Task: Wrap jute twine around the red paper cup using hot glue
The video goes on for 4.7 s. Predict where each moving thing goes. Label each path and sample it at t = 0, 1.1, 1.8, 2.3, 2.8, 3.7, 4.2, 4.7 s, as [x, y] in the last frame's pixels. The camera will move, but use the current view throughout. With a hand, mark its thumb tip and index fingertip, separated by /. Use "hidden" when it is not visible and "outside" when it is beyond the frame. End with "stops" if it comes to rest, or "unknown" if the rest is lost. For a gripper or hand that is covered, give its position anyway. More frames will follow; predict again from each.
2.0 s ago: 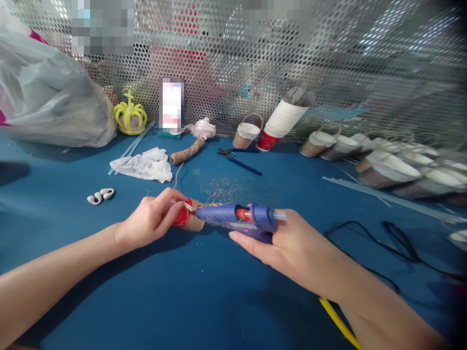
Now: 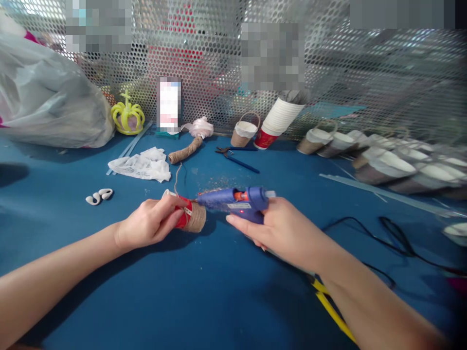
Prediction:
blue hot glue gun: [239, 201] [244, 211] [240, 221] [241, 218] [242, 203] [249, 199] [246, 171] [252, 178]
left hand: [179, 210]/[187, 207] [179, 210]/[190, 206] [179, 208]/[187, 205] [178, 208]/[186, 205] [182, 220]/[186, 218] [181, 218]/[188, 217] [182, 218]/[187, 214] [182, 221]/[189, 219]
right hand: [228, 217]/[250, 235] [233, 226]/[240, 234] [234, 233]/[247, 245] [232, 233]/[250, 243] [231, 220]/[258, 239] [235, 221]/[259, 236] [241, 174]/[252, 186] unknown

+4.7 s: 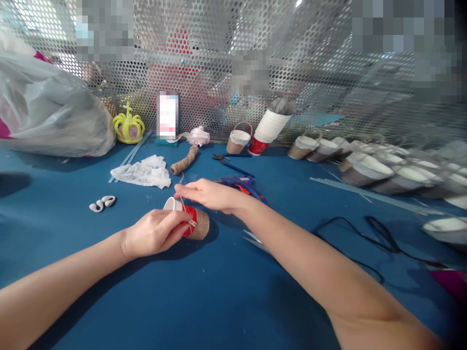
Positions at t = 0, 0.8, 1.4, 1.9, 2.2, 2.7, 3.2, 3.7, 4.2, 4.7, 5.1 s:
red paper cup wrapped in twine: [190, 221] [192, 226] [194, 228] [193, 228] [196, 227] [195, 225] [194, 221] [194, 214] [193, 224] [190, 218] [189, 211]
jute twine spool: [185, 161] [188, 166] [189, 166] [192, 166] [194, 166] [194, 166] [193, 166] [194, 167] [189, 163] stops
left hand: [186, 224]/[192, 222] [182, 213]/[187, 207] [181, 220]/[189, 212] [181, 217]/[188, 213] [181, 220]/[189, 217] [182, 224]/[193, 225] [183, 226]/[194, 227] [183, 212]/[185, 194] [187, 207]/[191, 209] [184, 204]/[188, 204] [179, 199]/[183, 197]

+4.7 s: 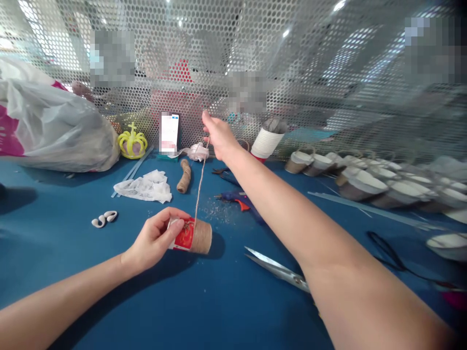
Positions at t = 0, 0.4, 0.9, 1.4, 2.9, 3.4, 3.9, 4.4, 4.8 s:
blue hot glue gun: [238, 198] [238, 198] [238, 198] [241, 198] [230, 252] [232, 251] [232, 252] [234, 253] [237, 246]
left hand: [183, 220]/[187, 221] [179, 216]/[182, 213] [186, 225]/[188, 230] [182, 221]/[181, 225] [179, 220]/[180, 223] [179, 222]/[180, 224] [179, 224]/[181, 225] [180, 225]/[182, 225] [179, 230]/[183, 227]
right hand: [196, 113]/[190, 131] [196, 189]/[203, 202] [198, 255]/[195, 221] [248, 212]/[248, 208] [226, 258]/[238, 269] [227, 258]/[239, 269] [228, 260]/[243, 271] [228, 261]/[242, 270] [227, 257]/[245, 266]

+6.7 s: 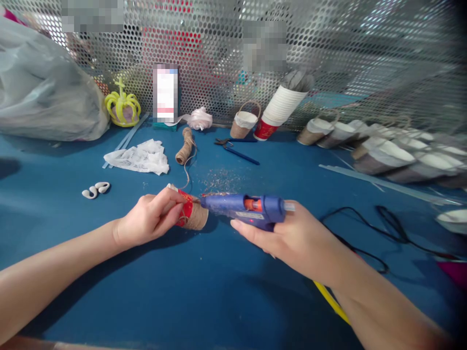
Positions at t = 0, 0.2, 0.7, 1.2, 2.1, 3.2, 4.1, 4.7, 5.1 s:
blue hot glue gun: [248, 207] [249, 210] [249, 209] [249, 211] [247, 211] [242, 227] [247, 207] [242, 200] [254, 160]
left hand: [177, 205]/[182, 207] [179, 206]/[185, 207] [179, 205]/[185, 207] [179, 204]/[185, 205] [180, 200]/[184, 201] [178, 195]/[178, 198] [179, 208]/[184, 212] [178, 209]/[184, 213] [180, 216]/[187, 217]
right hand: [234, 221]/[263, 238] [235, 226]/[265, 240] [234, 224]/[264, 240] [234, 224]/[265, 240] [233, 223]/[252, 238] [233, 235]/[251, 249] [234, 219]/[257, 234] [231, 215]/[248, 230] [245, 168]/[251, 178]

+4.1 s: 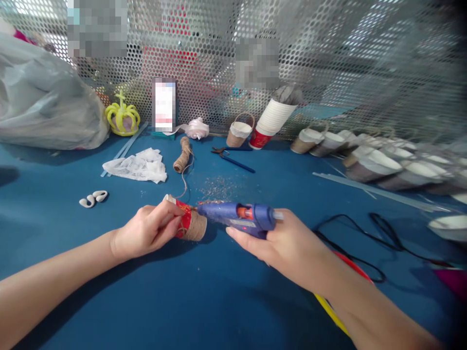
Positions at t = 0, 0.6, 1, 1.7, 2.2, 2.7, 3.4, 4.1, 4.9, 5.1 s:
red paper cup wrapped in twine: [188, 223] [187, 222] [185, 219] [189, 228] [184, 224] [189, 231] [190, 232] [184, 221] [185, 228] [185, 233]
blue hot glue gun: [242, 216] [242, 211] [253, 169] [251, 178] stops
left hand: [176, 217]/[181, 221] [175, 218]/[180, 222] [176, 225]/[184, 226] [180, 237]/[188, 239] [173, 205]/[179, 198] [173, 218]/[181, 210] [171, 226]/[183, 223] [166, 212]/[173, 203] [182, 204]/[193, 197] [184, 209]/[196, 203]
right hand: [229, 228]/[252, 243] [226, 224]/[243, 238] [240, 177]/[246, 186] [161, 193]/[167, 207] [198, 165]/[200, 173] [188, 174]/[192, 182] [180, 189]/[184, 196] [182, 175]/[183, 194] [196, 248]/[190, 212] [192, 256]/[184, 213]

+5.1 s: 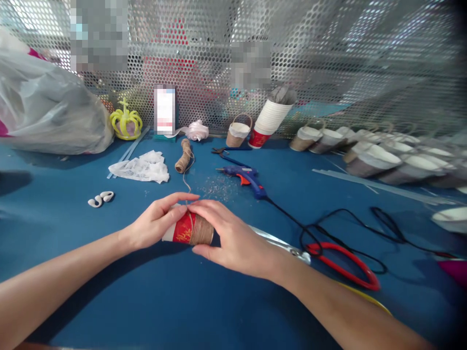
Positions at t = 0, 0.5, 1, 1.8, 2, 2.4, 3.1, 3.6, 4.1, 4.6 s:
red paper cup wrapped in twine: [188, 227] [188, 222] [185, 211] [183, 212] [182, 211] [183, 211] [184, 213] [185, 213] stops
blue hot glue gun: [245, 175] [245, 175] [245, 166] [224, 213] [222, 215] [219, 222] [225, 212] [226, 209] [228, 210] [229, 199]
left hand: [186, 204]/[197, 200] [183, 201]/[187, 207] [178, 195]/[181, 198] [178, 194]/[179, 198] [177, 194]/[178, 198] [177, 194]/[179, 198] [177, 200]/[181, 200] [177, 203]/[183, 199] stops
right hand: [196, 248]/[187, 209] [243, 182]/[244, 177] [246, 183]/[246, 177] [222, 224]/[235, 232] [222, 226]/[234, 230] [222, 231]/[238, 236] [227, 227]/[235, 232] [228, 225]/[242, 235] [230, 227]/[239, 236] [225, 217]/[249, 233]

